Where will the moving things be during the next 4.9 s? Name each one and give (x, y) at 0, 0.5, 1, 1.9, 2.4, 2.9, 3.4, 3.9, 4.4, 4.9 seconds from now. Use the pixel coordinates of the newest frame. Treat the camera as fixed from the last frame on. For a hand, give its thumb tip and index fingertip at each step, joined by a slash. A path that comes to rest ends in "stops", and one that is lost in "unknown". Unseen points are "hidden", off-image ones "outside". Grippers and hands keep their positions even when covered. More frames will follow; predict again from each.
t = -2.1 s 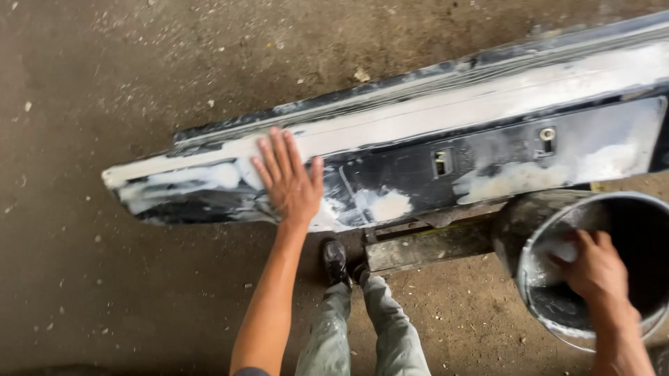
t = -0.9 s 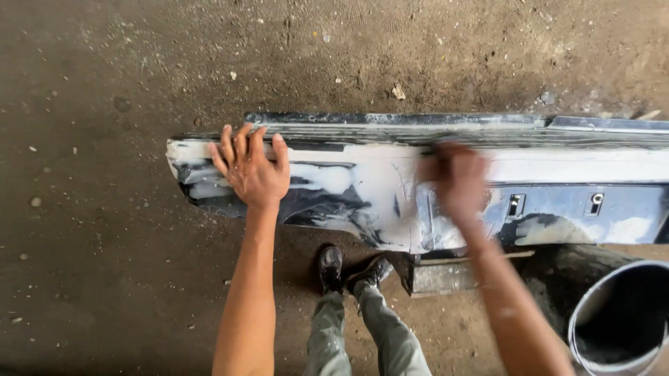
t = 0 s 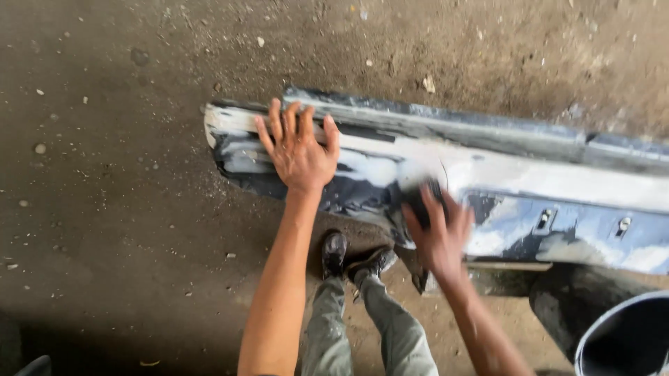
black sanding block with sandpaper: (421, 198) (417, 197) (432, 169) (495, 154) (409, 142) (359, 131) (455, 139) (404, 134) (352, 124) (436, 161)
left hand: (328, 117)/(311, 112) (326, 122)/(312, 117) (474, 194)/(435, 141) (492, 155)/(483, 126) (420, 141)/(407, 114) (389, 137)/(376, 138) (456, 134)/(435, 127) (422, 126)/(394, 122) (376, 113)/(351, 124) (451, 155)/(434, 145)
right hand: (405, 212)/(427, 189) (400, 207)/(425, 189) (469, 171)/(471, 154) (573, 146)/(568, 154) (574, 146)/(571, 152) (568, 141)/(564, 147) (564, 138)/(560, 147) (568, 134)/(562, 141) (565, 134)/(561, 147) (566, 135)/(561, 150)

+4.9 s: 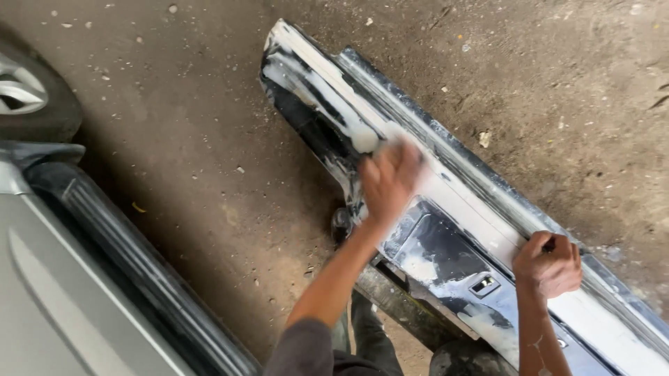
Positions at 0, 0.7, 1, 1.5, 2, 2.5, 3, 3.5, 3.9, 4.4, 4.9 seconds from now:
black sanding block with sandpaper: (402, 156) (351, 99) (388, 141) (417, 150) (386, 205) (387, 219) (385, 142) (342, 99) (349, 93) (371, 141) (388, 211)
left hand: (412, 153)/(412, 146) (377, 102)/(353, 78) (412, 154)/(398, 127) (435, 162)/(419, 131) (409, 223)/(391, 196) (411, 228)/(399, 201) (405, 157)/(394, 128) (376, 105)/(377, 102) (379, 102)/(364, 80) (378, 134)/(374, 130) (405, 228)/(395, 200)

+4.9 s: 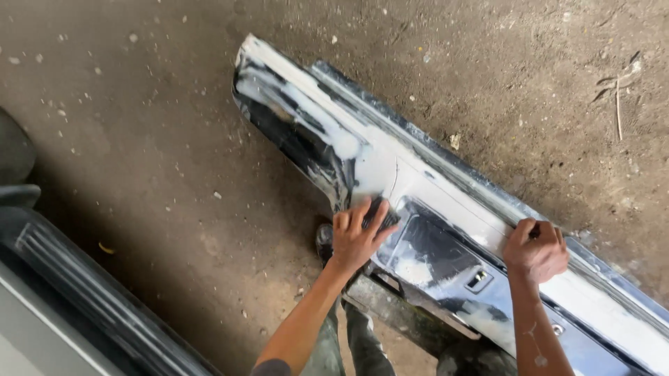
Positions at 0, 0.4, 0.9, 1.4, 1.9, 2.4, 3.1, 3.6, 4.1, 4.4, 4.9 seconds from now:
black sanding block with sandpaper: (380, 214) (381, 208) (368, 134) (328, 114) (363, 184) (306, 129) (229, 80) (267, 106) (304, 123) (248, 94) (320, 149)
left hand: (398, 229)/(386, 202) (411, 213)/(396, 186) (390, 142)/(374, 115) (356, 122)/(336, 102) (374, 185)/(357, 158) (319, 142)/(301, 110) (246, 84)/(231, 77) (273, 102)/(258, 96) (306, 121)/(288, 99) (272, 104)/(255, 88) (294, 127)/(299, 124)
right hand: (540, 218)/(531, 234) (540, 219)/(531, 232) (536, 219)/(529, 233) (542, 232)/(536, 237) (545, 230)/(536, 240) (532, 239)/(532, 245) (405, 153)/(412, 165) (399, 147)/(404, 160) (398, 147)/(404, 159) (396, 155)/(401, 167) (392, 158)/(398, 170)

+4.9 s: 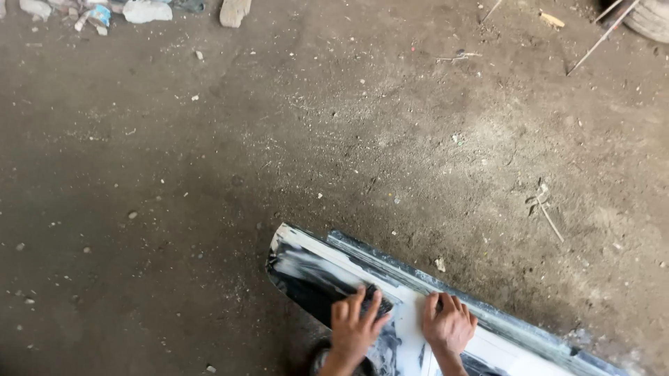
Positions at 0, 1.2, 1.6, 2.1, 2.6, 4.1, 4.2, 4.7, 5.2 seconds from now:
black sanding block with sandpaper: (374, 302) (368, 302) (348, 292) outside outside (462, 333) outside outside outside
left hand: (348, 286)/(346, 278) (358, 293)/(339, 275) (356, 291)/(337, 275) outside outside (408, 295)/(397, 275) (405, 293)/(394, 274) stops
right hand: (434, 294)/(439, 302) (438, 294)/(442, 301) (435, 297)/(442, 301) outside outside (475, 349)/(487, 325) outside/(551, 363) outside (549, 373)/(546, 371)

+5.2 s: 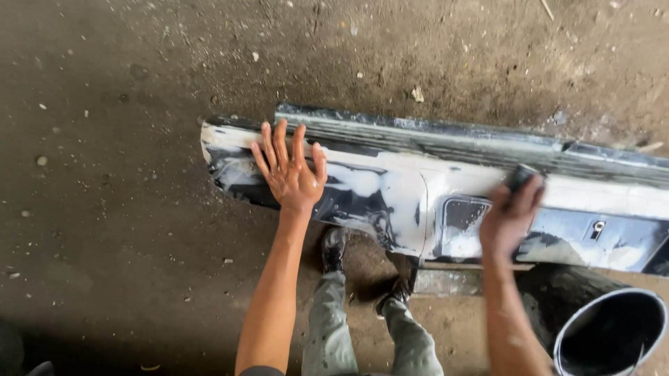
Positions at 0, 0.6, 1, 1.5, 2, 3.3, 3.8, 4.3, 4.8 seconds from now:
black sanding block with sandpaper: (523, 183) (383, 145) (410, 159) (365, 124) (416, 173) (413, 160) (395, 140) (425, 181) (413, 165)
left hand: (316, 147)/(302, 129) (310, 150)/(305, 129) (312, 152)/(306, 132) (327, 135)/(296, 120) (321, 137)/(293, 124) (321, 141)/(297, 130) (322, 141)/(299, 128) (321, 140)/(298, 128) (317, 142)/(295, 131)
right hand: (488, 183)/(485, 182) (380, 162)/(386, 140) (404, 168)/(415, 149) (368, 146)/(375, 117) (397, 184)/(403, 155) (399, 174)/(413, 147) (391, 160)/(404, 134) (405, 185)/(418, 158) (395, 169)/(403, 148)

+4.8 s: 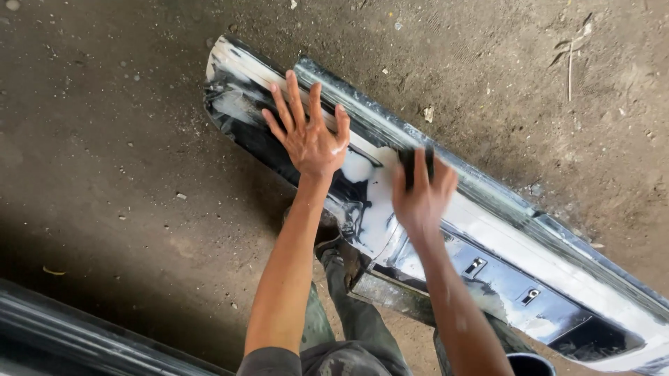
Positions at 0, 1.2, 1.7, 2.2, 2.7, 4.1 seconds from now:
black sanding block with sandpaper: (417, 165) (400, 128) (408, 135) (421, 186) (410, 136) (379, 113)
right hand: (399, 162)/(414, 145) (390, 139)/(409, 121) (393, 145)/(410, 127) (402, 178)/(422, 158) (395, 149)/(415, 130) (383, 139)/(402, 117)

